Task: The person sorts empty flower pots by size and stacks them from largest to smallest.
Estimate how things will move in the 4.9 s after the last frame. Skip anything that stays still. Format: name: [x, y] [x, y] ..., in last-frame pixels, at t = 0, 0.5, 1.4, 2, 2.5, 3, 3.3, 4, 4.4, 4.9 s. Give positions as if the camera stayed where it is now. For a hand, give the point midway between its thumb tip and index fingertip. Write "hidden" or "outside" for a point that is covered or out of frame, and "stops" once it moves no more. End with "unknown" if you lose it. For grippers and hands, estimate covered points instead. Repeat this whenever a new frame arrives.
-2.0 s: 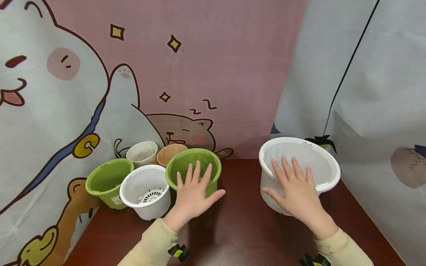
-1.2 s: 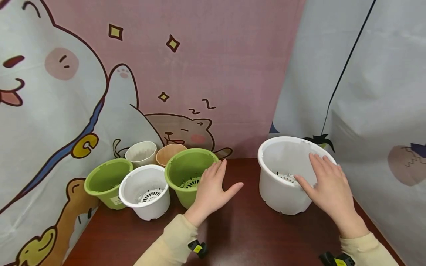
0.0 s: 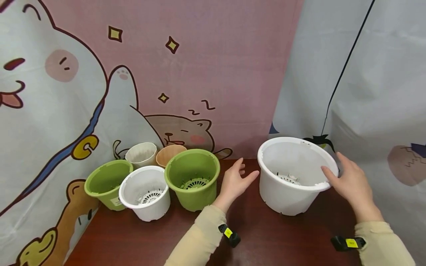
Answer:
large white flower pot: [296, 175] [296, 175] [295, 175] [284, 175] [269, 177] [258, 180] [254, 182] [251, 183] stops
left hand: [255, 165] [263, 163] [272, 164] [257, 164] [241, 167] [230, 170] [226, 171] [223, 172] [224, 173] [217, 174]
right hand: [338, 159] [339, 159] [339, 163] [328, 165] [312, 167] [301, 171] [296, 171] [293, 172] stops

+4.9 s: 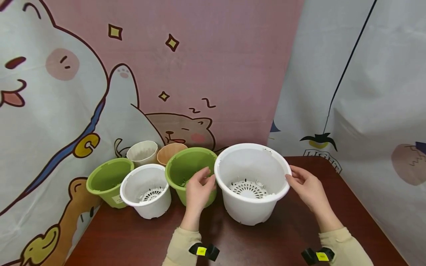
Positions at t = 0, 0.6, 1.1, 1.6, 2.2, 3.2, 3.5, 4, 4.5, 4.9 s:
left hand: [217, 172] [209, 170] [204, 169] [194, 168] [186, 168] [169, 166] [168, 165] [167, 164] [171, 164] [173, 165]

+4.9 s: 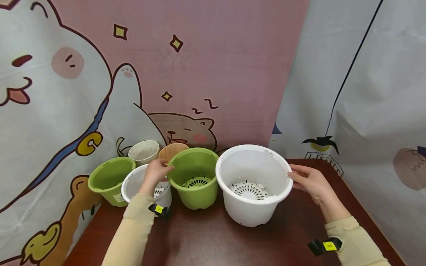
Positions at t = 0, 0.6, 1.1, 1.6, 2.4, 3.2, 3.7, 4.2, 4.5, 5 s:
larger green flower pot: [194, 177] [194, 177] [195, 177] [193, 176] [192, 169] [188, 150] [188, 140] [189, 129] [196, 125] [219, 128]
left hand: [174, 165] [177, 167] [174, 169] [171, 167] [169, 160] [164, 151] [162, 144] [162, 134] [167, 129] [189, 124]

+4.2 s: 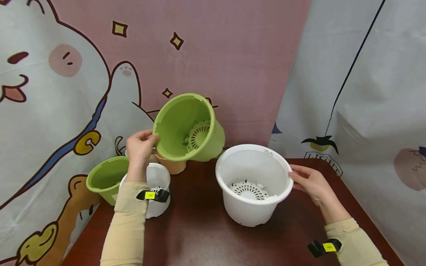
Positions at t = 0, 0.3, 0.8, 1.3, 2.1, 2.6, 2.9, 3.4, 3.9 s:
larger green flower pot: [189, 129] [196, 124] [220, 128] [243, 140] [253, 158] [252, 164] [252, 166] [253, 169] [255, 170]
left hand: [162, 134] [166, 128] [189, 124] [211, 126] [225, 141] [227, 147] [227, 149] [229, 154] [230, 156]

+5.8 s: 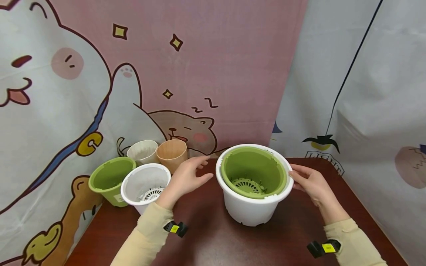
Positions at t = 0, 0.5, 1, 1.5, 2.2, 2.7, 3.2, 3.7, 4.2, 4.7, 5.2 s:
medium white flower pot: [146, 190] [146, 190] [146, 190] [146, 190] [146, 190] [146, 190] [146, 190] [147, 189] [147, 189] [151, 189] [157, 186]
left hand: [216, 166] [205, 173] [184, 179] [165, 180] [138, 183] [130, 186] [128, 190] [130, 190] [130, 189] [132, 188] [139, 186]

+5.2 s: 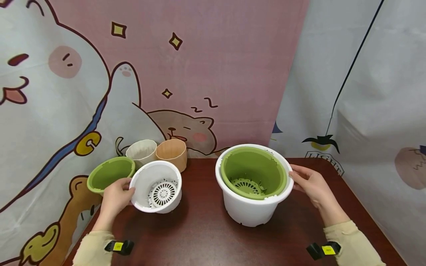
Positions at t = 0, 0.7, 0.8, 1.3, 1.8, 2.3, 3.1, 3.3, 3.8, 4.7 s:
medium white flower pot: [156, 187] [163, 181] [164, 180] [168, 173] [173, 165] [177, 154] [191, 140] [197, 138] [213, 136] [241, 147]
left hand: [138, 186] [144, 178] [145, 177] [149, 169] [154, 161] [156, 150] [169, 134] [174, 132] [191, 128] [218, 135]

